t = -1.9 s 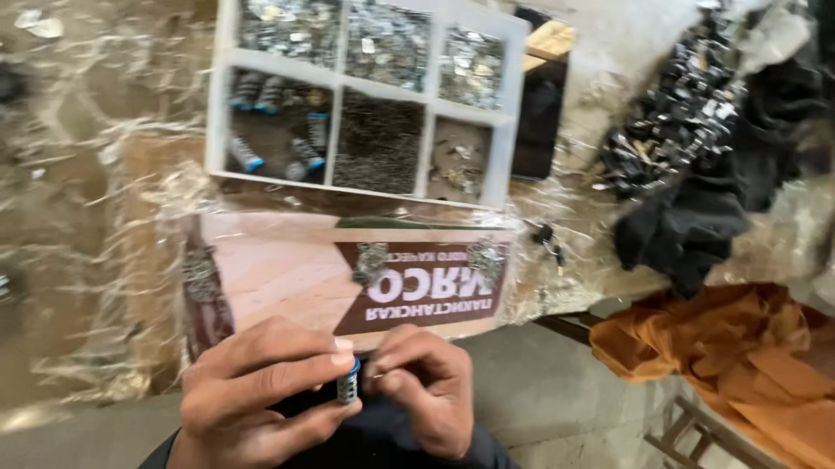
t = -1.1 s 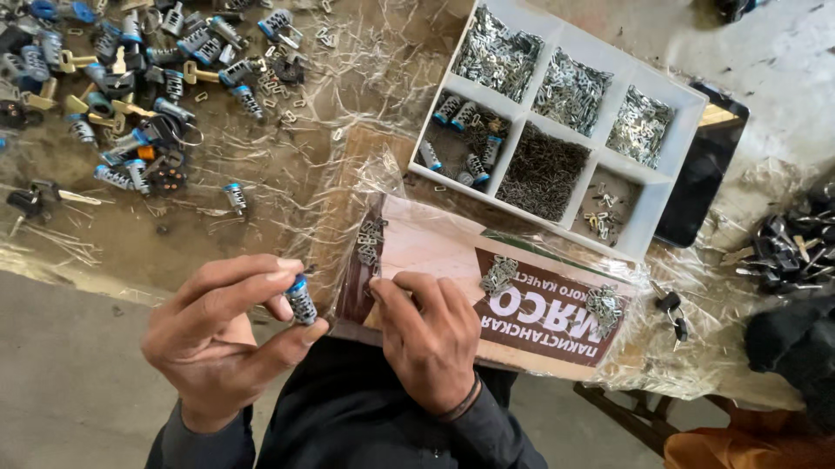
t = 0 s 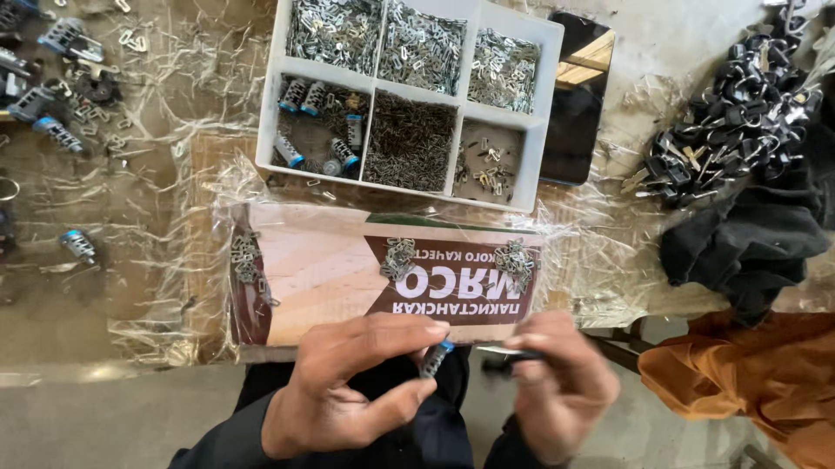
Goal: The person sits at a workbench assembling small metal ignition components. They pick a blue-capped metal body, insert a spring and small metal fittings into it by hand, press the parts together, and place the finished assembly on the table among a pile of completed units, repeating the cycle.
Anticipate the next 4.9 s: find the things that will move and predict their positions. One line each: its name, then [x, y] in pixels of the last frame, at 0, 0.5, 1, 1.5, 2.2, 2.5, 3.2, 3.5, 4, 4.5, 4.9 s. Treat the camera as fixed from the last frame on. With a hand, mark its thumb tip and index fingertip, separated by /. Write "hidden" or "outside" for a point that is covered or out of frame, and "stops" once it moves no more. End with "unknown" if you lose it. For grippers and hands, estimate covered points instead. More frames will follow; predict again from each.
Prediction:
blue-capped metal lock cylinder: [434, 358] [409, 347] [399, 354] [399, 357] [351, 325] [372, 329] [369, 381] [213, 351] [305, 375] [343, 367] [345, 369]
pair of black-headed keys: [509, 361] [464, 343] [427, 346] [419, 346] [466, 310] [453, 292] [466, 288] stops
left hand: [422, 380]/[432, 330] [403, 354]/[407, 328] [381, 359]/[388, 340] [379, 367]/[387, 343] [352, 337]/[341, 312] [373, 343]/[365, 317] [361, 399]/[373, 356] [220, 368]/[194, 327] [318, 394]/[299, 348] [354, 389]/[341, 340] [351, 388]/[341, 339]
right hand: [530, 356]/[541, 337] [462, 351]/[476, 328] [421, 353]/[426, 330] [414, 367]/[422, 346] [463, 317]/[473, 305] [448, 292]/[453, 278] [401, 368]/[400, 352] [311, 339]/[318, 314] [367, 383]/[370, 377] [414, 353]/[426, 351] [377, 366]/[387, 362]

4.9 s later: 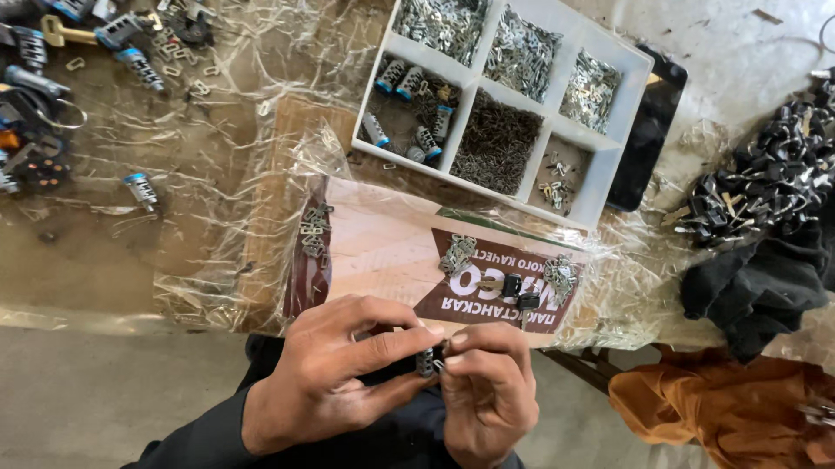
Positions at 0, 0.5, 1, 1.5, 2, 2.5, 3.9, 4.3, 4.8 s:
blue-capped metal lock cylinder: [427, 360] [430, 369] [439, 360] [481, 379] [473, 380] [460, 376] [462, 376] [469, 380] [476, 381]
left hand: [423, 379]/[433, 330] [424, 387]/[445, 346] [435, 379]/[453, 332] [472, 402]/[494, 360] [466, 406]/[486, 355] [450, 397]/[465, 354] [452, 396]/[470, 351] [456, 398]/[476, 357] [459, 393]/[486, 358]
right hand: [441, 360]/[454, 358] [446, 370]/[457, 342] [512, 341]/[563, 319] [520, 373]/[526, 373] [488, 367]/[505, 361] [458, 379]/[471, 374] [473, 389]/[491, 384] stops

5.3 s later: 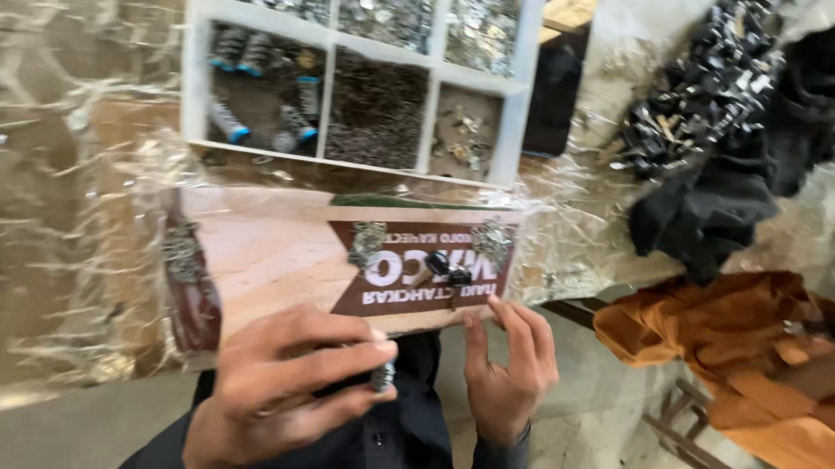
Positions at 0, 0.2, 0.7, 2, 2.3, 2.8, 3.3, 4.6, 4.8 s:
blue-capped metal lock cylinder: [382, 374] [387, 372] [402, 376] [391, 374] [366, 345] [368, 337] [335, 333] [281, 311] [291, 332]
pair of black-headed keys: [447, 271] [447, 271] [447, 271] [447, 271] [447, 271] [433, 323] [390, 318] [462, 305] [404, 318]
left hand: [382, 393]/[384, 345] [383, 388]/[389, 345] [403, 394]/[406, 348] [380, 401]/[387, 353] [342, 357]/[354, 333] [360, 351]/[359, 322] [327, 345]/[324, 320] [270, 325]/[258, 310] [296, 336]/[271, 323]
right hand: [467, 321]/[496, 305] [438, 324]/[500, 279] [447, 344]/[465, 341] [415, 374]/[422, 334] [456, 275]/[487, 253] [441, 335]/[453, 312] [394, 326]/[403, 309] [481, 310]/[503, 289] [413, 327]/[432, 301]

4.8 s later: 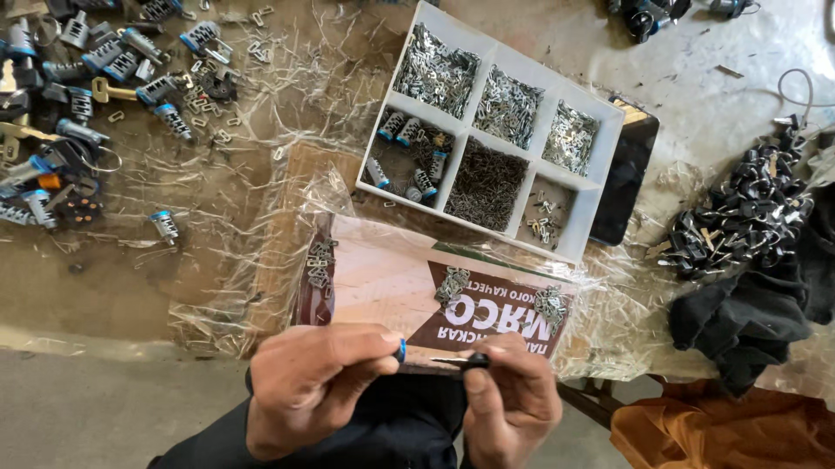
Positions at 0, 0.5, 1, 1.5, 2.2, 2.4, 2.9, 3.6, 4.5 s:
blue-capped metal lock cylinder: [395, 350] [427, 366] [423, 365] [417, 356] hidden hidden hidden hidden hidden
pair of black-headed keys: [470, 362] [458, 363] [470, 375] [447, 351] hidden hidden hidden hidden hidden
pair of black-headed keys: hidden hidden hidden hidden hidden hidden [685, 213] [506, 371] [637, 334]
left hand: [394, 355]/[386, 339] [416, 375]/[422, 358] [414, 376]/[418, 354] [424, 380]/[418, 337] [365, 299]/[350, 278] [346, 284]/[346, 269] [398, 308]/[408, 284] [480, 390]/[518, 373] [404, 158]/[409, 131]
right hand: [474, 372]/[494, 352] [462, 369]/[478, 355] [467, 380]/[488, 366] [444, 364]/[452, 347] [596, 245]/[626, 200] [707, 229]/[737, 227] [681, 213]/[695, 199] [513, 363]/[517, 344] [633, 330]/[650, 318]

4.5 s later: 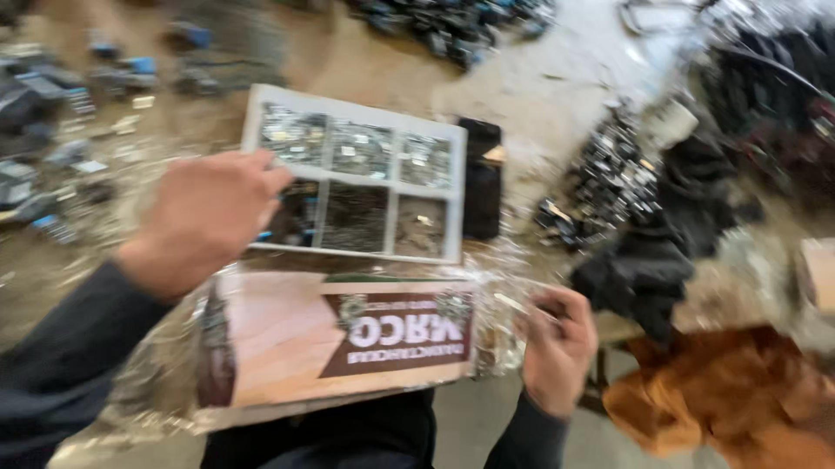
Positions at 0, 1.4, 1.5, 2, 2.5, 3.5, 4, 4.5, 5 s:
pair of black-headed keys: [540, 310] [503, 282] stops
blue-capped metal lock cylinder: hidden [378, 297] [379, 288] [337, 216] [333, 220] [338, 211] [331, 209] stops
left hand: [276, 209]/[277, 186] [380, 313]/[377, 249] [379, 308]/[373, 248] [335, 233]/[326, 188] [337, 234]/[328, 193] [335, 232]/[323, 190] [337, 231]/[321, 187] [338, 233]/[319, 188] [347, 238]/[326, 194]
right hand: [534, 307]/[546, 293] [394, 309]/[405, 292] [393, 307]/[403, 292] [349, 192]/[353, 182] [357, 223]/[357, 213] [356, 202]/[359, 191] [353, 209]/[348, 194] [359, 213]/[361, 212] [362, 209]/[365, 215]

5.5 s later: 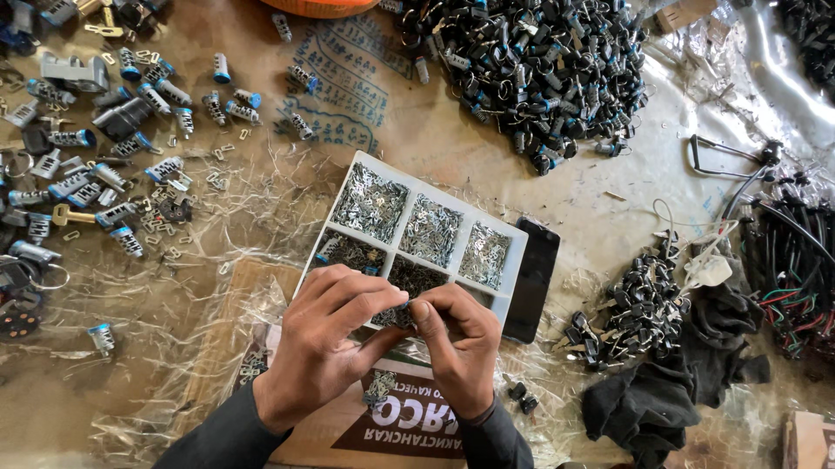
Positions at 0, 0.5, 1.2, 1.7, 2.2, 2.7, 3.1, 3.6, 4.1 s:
right hand: [418, 304]/[416, 309] [409, 316]/[409, 313] [413, 323]/[413, 314] [419, 328]/[416, 326] [423, 320]/[423, 317] [418, 331]/[422, 319] [414, 329]/[421, 318] [415, 290]/[421, 282] [420, 314]/[420, 303]

